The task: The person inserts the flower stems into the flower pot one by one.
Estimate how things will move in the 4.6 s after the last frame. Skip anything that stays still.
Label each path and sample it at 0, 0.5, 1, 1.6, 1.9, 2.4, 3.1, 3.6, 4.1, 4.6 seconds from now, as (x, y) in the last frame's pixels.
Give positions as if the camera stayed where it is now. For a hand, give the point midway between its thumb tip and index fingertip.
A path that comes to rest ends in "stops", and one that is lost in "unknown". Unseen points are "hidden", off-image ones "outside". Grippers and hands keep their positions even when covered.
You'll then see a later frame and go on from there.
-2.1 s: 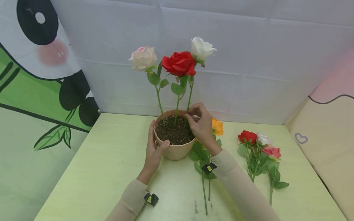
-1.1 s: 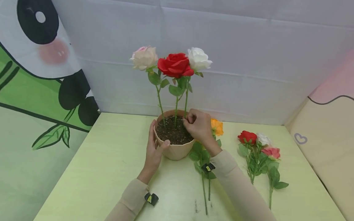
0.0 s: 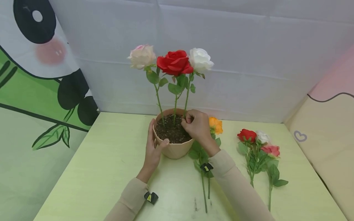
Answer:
right hand: (182, 122) (181, 121) (182, 119) (185, 121) (192, 122) (204, 127) (210, 136) (208, 147) (206, 152) (204, 155)

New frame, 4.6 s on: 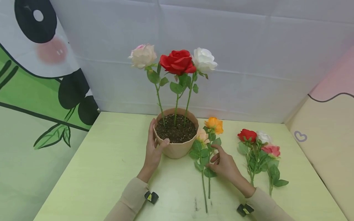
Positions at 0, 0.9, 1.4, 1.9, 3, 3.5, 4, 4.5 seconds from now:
orange rose with stem: (210, 156) (212, 156) (214, 156) (224, 142) (243, 101) (229, 85) (210, 82) (202, 83)
right hand: (204, 155) (209, 154) (211, 155) (217, 147) (226, 125) (212, 109) (197, 100) (191, 99)

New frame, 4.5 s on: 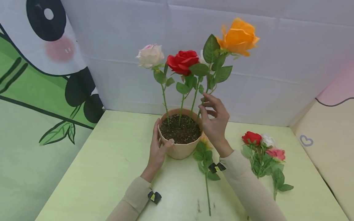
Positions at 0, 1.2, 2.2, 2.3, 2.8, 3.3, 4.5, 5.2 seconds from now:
orange rose with stem: (209, 85) (204, 88) (203, 88) (203, 89) (203, 90) (206, 91) (201, 89) (203, 89)
right hand: (197, 100) (193, 105) (191, 111) stops

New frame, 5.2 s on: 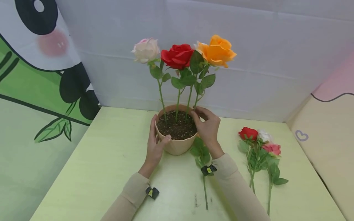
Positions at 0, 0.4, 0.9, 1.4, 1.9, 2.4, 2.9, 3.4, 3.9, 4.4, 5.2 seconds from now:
orange rose with stem: (200, 85) (201, 88) (200, 91) (202, 95) (204, 87) (205, 85) (203, 85) (208, 87) (209, 88) (200, 91) (205, 91)

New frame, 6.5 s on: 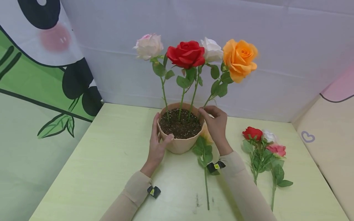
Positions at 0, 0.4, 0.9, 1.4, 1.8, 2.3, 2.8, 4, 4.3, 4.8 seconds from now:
orange rose with stem: (216, 88) (213, 84) stops
right hand: (195, 110) (194, 109) (193, 109) (192, 108) (192, 108) (198, 107) (205, 132) (200, 175) (202, 176) (210, 171)

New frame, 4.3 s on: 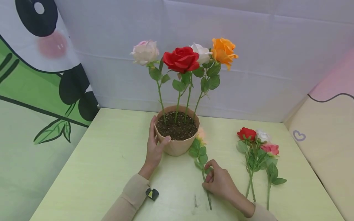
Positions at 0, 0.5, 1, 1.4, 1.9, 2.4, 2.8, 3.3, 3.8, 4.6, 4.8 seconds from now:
peach rose with stem: (202, 169) (208, 166) (221, 152) (223, 141) (231, 124) (202, 100) (181, 94) (170, 94) (166, 97) (162, 102) (163, 103)
right hand: (199, 176) (207, 172) (216, 161) (215, 154) (215, 144) (187, 122) (170, 113) (162, 110) (162, 114) (163, 123) (163, 124)

